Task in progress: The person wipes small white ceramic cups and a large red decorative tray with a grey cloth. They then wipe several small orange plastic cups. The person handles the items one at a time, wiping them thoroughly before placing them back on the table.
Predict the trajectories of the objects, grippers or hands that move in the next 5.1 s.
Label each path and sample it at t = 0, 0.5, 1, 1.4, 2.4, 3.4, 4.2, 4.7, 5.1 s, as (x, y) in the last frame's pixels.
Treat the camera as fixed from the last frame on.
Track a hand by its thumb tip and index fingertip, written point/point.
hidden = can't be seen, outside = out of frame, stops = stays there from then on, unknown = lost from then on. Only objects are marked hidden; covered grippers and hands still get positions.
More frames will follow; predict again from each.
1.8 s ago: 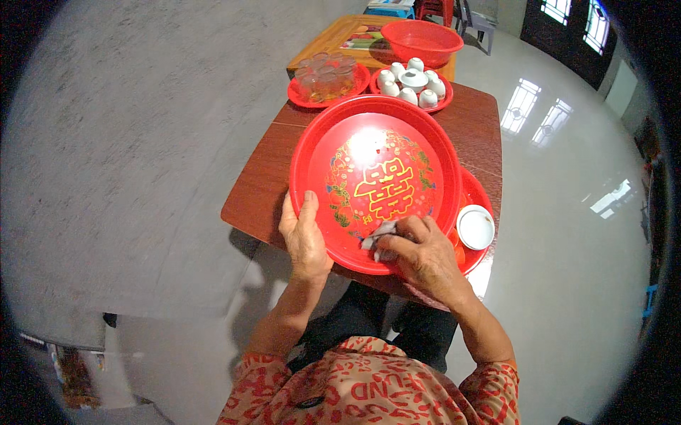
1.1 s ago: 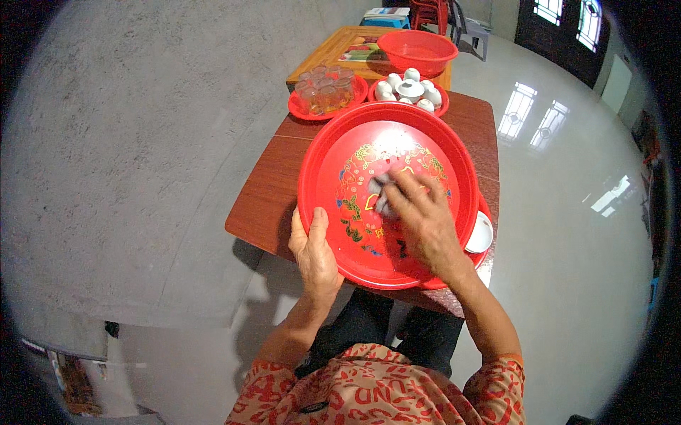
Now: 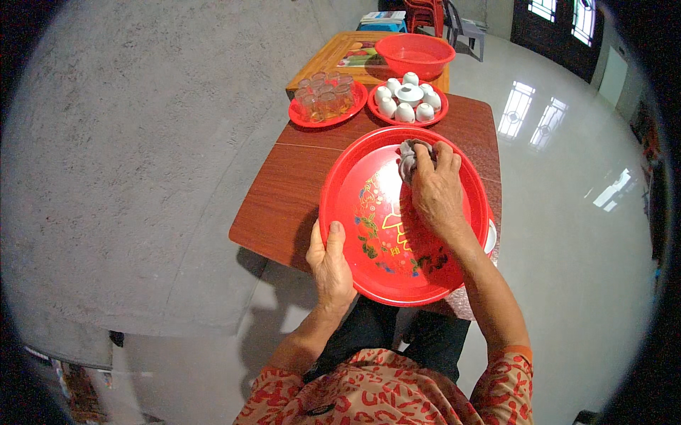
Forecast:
red decorative tray with gold characters: (404, 216) (403, 209) (412, 211) (419, 220) (403, 229) (403, 222) (391, 212) (394, 212) (390, 208)
grey cloth: (412, 159) (349, 228) (388, 273) (354, 205) (431, 165) (444, 162) (458, 202) (417, 277) (424, 269)
left hand: (332, 221)/(336, 205) (319, 215)/(332, 200) (325, 213)/(343, 200) (332, 216)/(347, 204) (336, 234)/(329, 211) (326, 231)/(323, 207) (315, 225)/(310, 203) (320, 224)/(316, 200) (309, 223)/(308, 202)
right hand: (419, 169)/(418, 144) (358, 243)/(344, 233) (397, 285)/(381, 275) (364, 215)/(358, 199) (440, 164)/(443, 157) (452, 165)/(458, 159) (463, 216)/(464, 195) (425, 289)/(426, 279) (427, 274)/(432, 264)

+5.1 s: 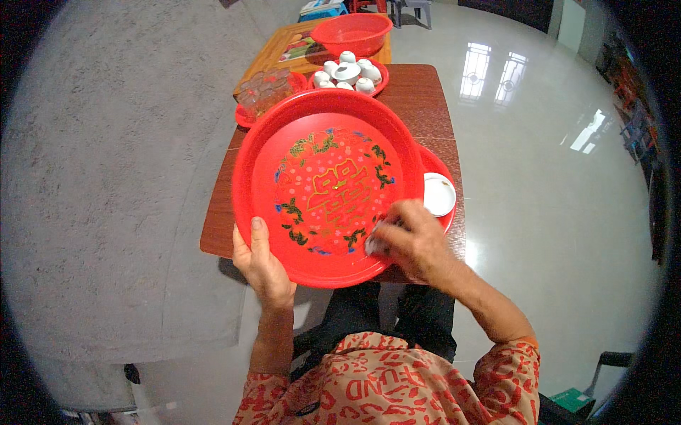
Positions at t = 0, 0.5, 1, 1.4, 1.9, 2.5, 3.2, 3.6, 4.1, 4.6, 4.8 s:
red decorative tray with gold characters: (328, 188) (331, 185) (334, 188) (332, 190) (342, 199) (360, 205) (357, 216) (339, 208) (323, 198) (317, 198) (324, 199)
grey cloth: (378, 240) (358, 224) (387, 177) (333, 133) (287, 229) (274, 214) (290, 146) (352, 118) (381, 154) (370, 248) (339, 275)
left hand: (254, 217)/(253, 199) (257, 212)/(257, 194) (264, 215)/(267, 199) (262, 219)/(265, 200) (264, 223)/(272, 206) (247, 229)/(280, 207) (282, 230)/(285, 211) (263, 227)/(266, 209) (248, 224)/(253, 206) (245, 224)/(249, 203) (250, 225)/(256, 205)
right hand: (383, 244)/(385, 234) (373, 237)/(362, 216) (398, 187)/(397, 160) (347, 141)/(342, 113) (318, 255)/(293, 234) (301, 223)/(283, 205) (306, 158)/(290, 134) (366, 124)/(359, 99) (395, 170)/(390, 151) (380, 260)/(382, 252) (349, 282)/(348, 274)

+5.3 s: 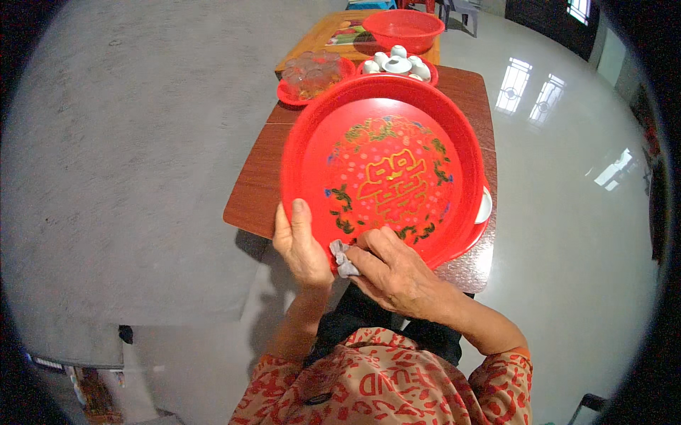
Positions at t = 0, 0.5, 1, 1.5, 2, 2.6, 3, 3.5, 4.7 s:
red decorative tray with gold characters: (382, 176) (366, 185) (333, 180) (291, 209) (309, 201) (312, 195) stops
grey cloth: (345, 258) (438, 239) (409, 250) (401, 283) (446, 285) (476, 284) (484, 292) (486, 292) (449, 226)
left hand: (294, 199)/(303, 181) (283, 194)/(291, 179) (265, 208)/(266, 193) (237, 230)/(241, 220) (261, 225)/(262, 220) (408, 248)/(408, 236) (448, 245)/(455, 222) (445, 241)/(447, 218) (426, 228)/(421, 199)
right hand: (359, 275)/(353, 253) (451, 251)/(446, 229) (414, 243)/(404, 233) (403, 285)/(394, 270) (450, 285)/(441, 269) (479, 279)/(476, 268) (489, 286)/(485, 276) (490, 287)/(486, 277) (440, 228)/(446, 211)

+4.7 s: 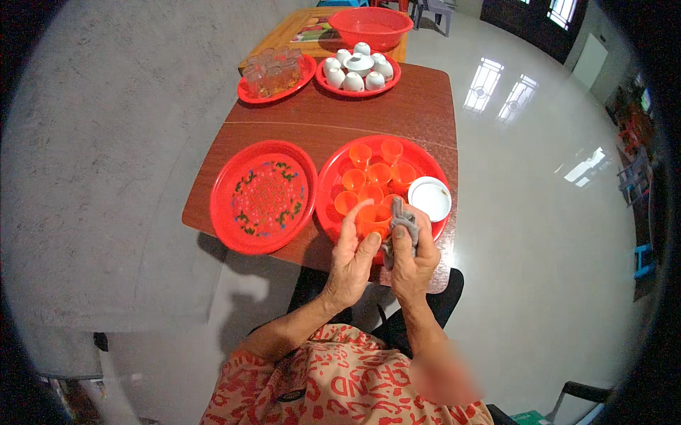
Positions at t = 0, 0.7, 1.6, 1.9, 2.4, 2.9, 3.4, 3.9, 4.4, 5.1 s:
grey cloth: (402, 228) (413, 266) (421, 271) (424, 270) (414, 248) (364, 216) (371, 222) (367, 239) stops
red tray holding orange cups: (383, 197) (383, 200) (396, 207) (398, 208) (383, 198) stops
small orange plastic cup: (372, 222) (336, 231) (293, 240) (293, 253) (324, 222) (335, 216) (333, 214) (340, 232) (341, 239) (338, 242)
left hand: (376, 231)/(372, 201) (335, 232)/(333, 211) (295, 247)/(284, 222) (294, 260)/(282, 231) (319, 226)/(323, 206) (329, 218)/(334, 198) (327, 224)/(334, 195) (346, 250)/(343, 214) (347, 254)/(349, 221) (343, 256)/(346, 225)
right hand: (392, 231)/(399, 213) (410, 277)/(412, 254) (421, 277)/(421, 259) (423, 276)/(423, 261) (399, 255)/(413, 231) (355, 215)/(358, 197) (366, 236)/(368, 211) (377, 254)/(358, 229) (371, 257)/(356, 235) (362, 257)/(352, 234)

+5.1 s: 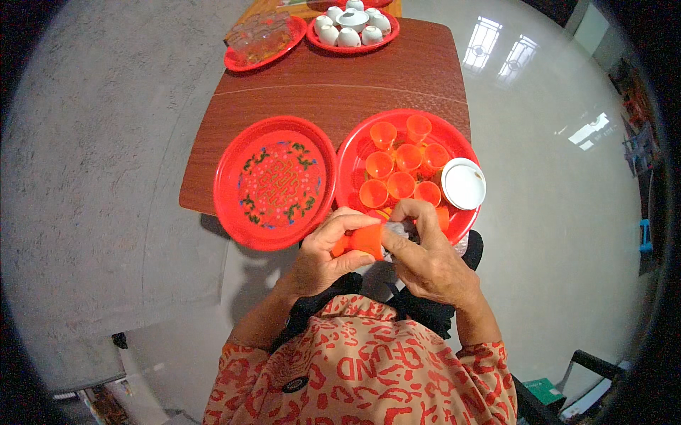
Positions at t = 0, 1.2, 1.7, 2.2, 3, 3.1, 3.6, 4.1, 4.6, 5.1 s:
grey cloth: (395, 238) (385, 256) (404, 228) (409, 219) (394, 218) (399, 211) (393, 229) (388, 225) (404, 219) (399, 235)
small orange plastic cup: (364, 241) (369, 231) (370, 224) (377, 215) (365, 221) (372, 228) (369, 217) (363, 210) (375, 232) (368, 227)
left hand: (372, 259)/(374, 223) (378, 257)/(375, 222) (364, 240)/(367, 205) (375, 226)/(371, 189) (374, 244)/(375, 231) (375, 247)/(377, 232) (375, 243)/(375, 228) (367, 237)/(364, 219) (372, 248)/(371, 233) (365, 245)/(364, 228)
right hand: (395, 260)/(383, 237) (386, 269)/(378, 243) (409, 226)/(392, 215) (396, 227)/(406, 197) (394, 225)/(386, 198) (393, 224)/(387, 197) (391, 242)/(387, 217) (390, 240)/(381, 213) (401, 233)/(392, 201) (400, 245)/(388, 219)

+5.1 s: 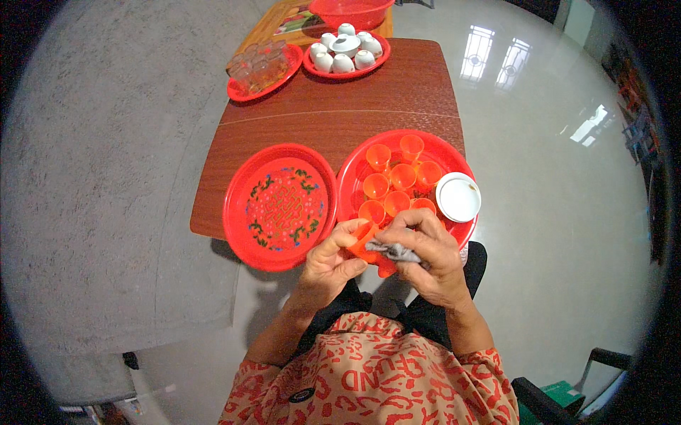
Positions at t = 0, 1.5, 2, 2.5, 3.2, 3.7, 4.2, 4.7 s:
grey cloth: (395, 251) (397, 234) (400, 232) (412, 223) (409, 236) (404, 256) (403, 248) (417, 233)
small orange plastic cup: (367, 244) (371, 250) (364, 221) (368, 218) (367, 210) (362, 213) (365, 219) (381, 238)
left hand: (365, 262)/(363, 246) (363, 260)/(368, 245) (348, 228)/(354, 209) (346, 223)/(363, 195) (351, 215)/(359, 193) (356, 220)/(355, 211) (376, 238)/(369, 226) (392, 261)/(380, 252)
right hand: (397, 260)/(384, 236) (394, 246)/(381, 217) (394, 252)/(386, 230) (406, 239)/(394, 203) (395, 247)/(402, 219) (387, 258)/(393, 237) (396, 258)/(393, 236) (407, 247)/(404, 225)

